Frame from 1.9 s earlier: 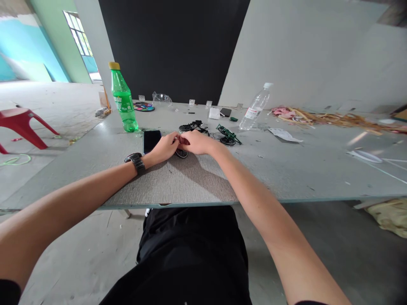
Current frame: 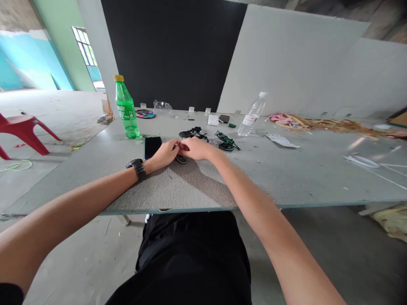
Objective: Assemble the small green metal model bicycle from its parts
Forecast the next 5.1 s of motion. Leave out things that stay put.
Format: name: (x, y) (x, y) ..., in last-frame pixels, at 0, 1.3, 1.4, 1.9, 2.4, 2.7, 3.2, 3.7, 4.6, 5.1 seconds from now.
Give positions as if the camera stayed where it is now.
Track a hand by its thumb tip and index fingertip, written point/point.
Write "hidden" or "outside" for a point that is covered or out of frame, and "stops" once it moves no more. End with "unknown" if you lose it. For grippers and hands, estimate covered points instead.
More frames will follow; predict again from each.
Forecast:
right hand: (179, 153)/(185, 154) (180, 155)/(186, 157) (180, 155)/(186, 157) (181, 156)/(186, 157) (177, 156)/(184, 158) (178, 155)/(184, 158) (178, 157)/(184, 157) (179, 157)/(186, 148) (182, 152)/(184, 144) (184, 146)/(176, 140)

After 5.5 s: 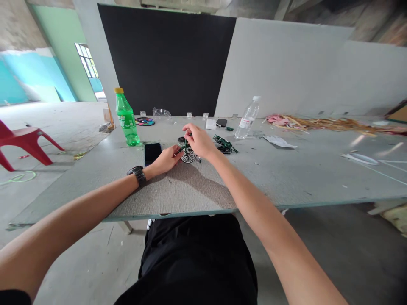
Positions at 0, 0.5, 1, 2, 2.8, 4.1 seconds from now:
black spoked model wheel assembly: (188, 154) (187, 155) (187, 158) (185, 158) (189, 171) (189, 170)
left hand: (184, 152)/(179, 156) (184, 151)/(180, 157) (185, 153)/(183, 155) (184, 152)/(183, 153) (190, 164)/(191, 165) (172, 157)/(170, 155)
right hand: (187, 135)/(182, 132) (199, 153)/(199, 151) (195, 151)/(198, 141) (194, 152)/(196, 148) (220, 141)/(219, 139) (207, 145)/(204, 140)

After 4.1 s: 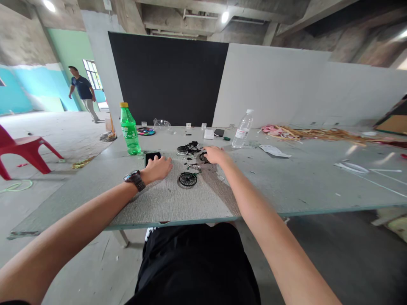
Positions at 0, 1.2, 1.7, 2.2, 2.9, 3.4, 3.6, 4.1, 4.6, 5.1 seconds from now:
green model bicycle frame: hidden hidden (226, 155) (220, 152) (220, 149) (218, 151) (217, 151) (218, 151) (217, 154) (214, 143)
right hand: (205, 155)/(202, 150) (210, 156)/(208, 152) (199, 155)/(193, 153) (218, 152)/(218, 146) (222, 141)/(220, 141) (221, 141)/(219, 142) (215, 143)/(218, 143) (214, 146)/(218, 144) (220, 151)/(222, 152) (219, 139)/(218, 140)

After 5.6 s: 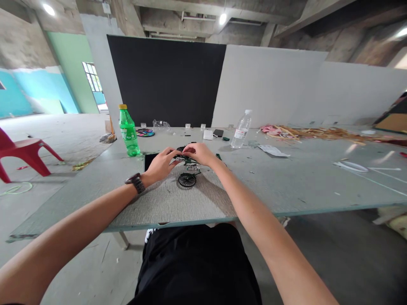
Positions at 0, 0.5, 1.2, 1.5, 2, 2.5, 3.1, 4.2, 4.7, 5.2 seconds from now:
black spoked model wheel assembly: (187, 180) (187, 180) (184, 171) (184, 171) (197, 157) (196, 154) (195, 157) (193, 151) (192, 151) (192, 155)
green model bicycle frame: (184, 158) (178, 159) (175, 160) (174, 160) (179, 156) (178, 154) (178, 151) (178, 146) stops
left hand: (180, 160)/(183, 155) (177, 156)/(173, 160) (176, 156)/(173, 160) (174, 155)/(172, 157) (173, 153)/(169, 157) (169, 150)/(167, 153) (167, 147)/(166, 150) stops
right hand: (182, 153)/(182, 154) (185, 160)/(187, 158) (185, 183)/(178, 171) (185, 183)/(177, 171) (194, 150)/(188, 143) (195, 148)/(190, 147) (194, 152)/(189, 151) (193, 146)/(189, 145) (186, 146)/(185, 145) (186, 144)/(183, 147)

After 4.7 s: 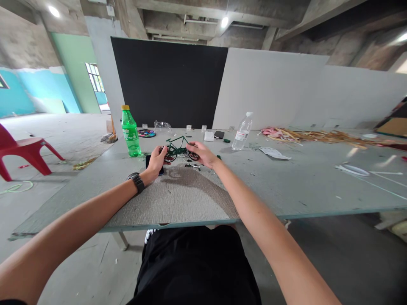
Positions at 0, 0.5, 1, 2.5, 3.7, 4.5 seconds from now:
black spoked model wheel assembly: (193, 152) (193, 156) (195, 153) (194, 159) (195, 161) (195, 155)
green model bicycle frame: (178, 147) (178, 148) (179, 148) (177, 154) (179, 158) (179, 157)
left hand: (167, 146)/(168, 150) (168, 146)/(168, 150) (170, 147)/(169, 150) (173, 150)/(173, 151) (174, 154)/(172, 156) (176, 154)/(174, 156)
right hand: (187, 147)/(187, 146) (187, 146)/(184, 148) (191, 143)/(191, 146) (187, 149)/(184, 147) (188, 164)/(188, 159) (188, 154)/(189, 150)

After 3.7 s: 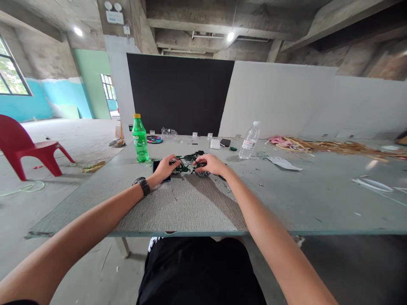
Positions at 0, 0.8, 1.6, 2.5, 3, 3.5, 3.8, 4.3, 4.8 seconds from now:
black spoked model wheel assembly: (202, 169) (201, 163) (199, 161) (198, 160) (194, 165) stops
green model bicycle frame: (185, 165) (186, 165) (185, 167) (182, 171) stops
left hand: (181, 161)/(179, 163) (183, 162)/(181, 164) (183, 160)/(186, 157) (186, 163)/(192, 168) (190, 164)/(197, 166) (192, 166)/(197, 168) (188, 160)/(192, 166) stops
right hand: (195, 172)/(194, 167) (194, 162)/(196, 158) (191, 162)/(192, 155) (192, 163)/(191, 154) (211, 148)/(210, 150) (212, 165)/(210, 163) (205, 168)/(202, 166) (202, 168)/(202, 170) (200, 169)/(199, 169)

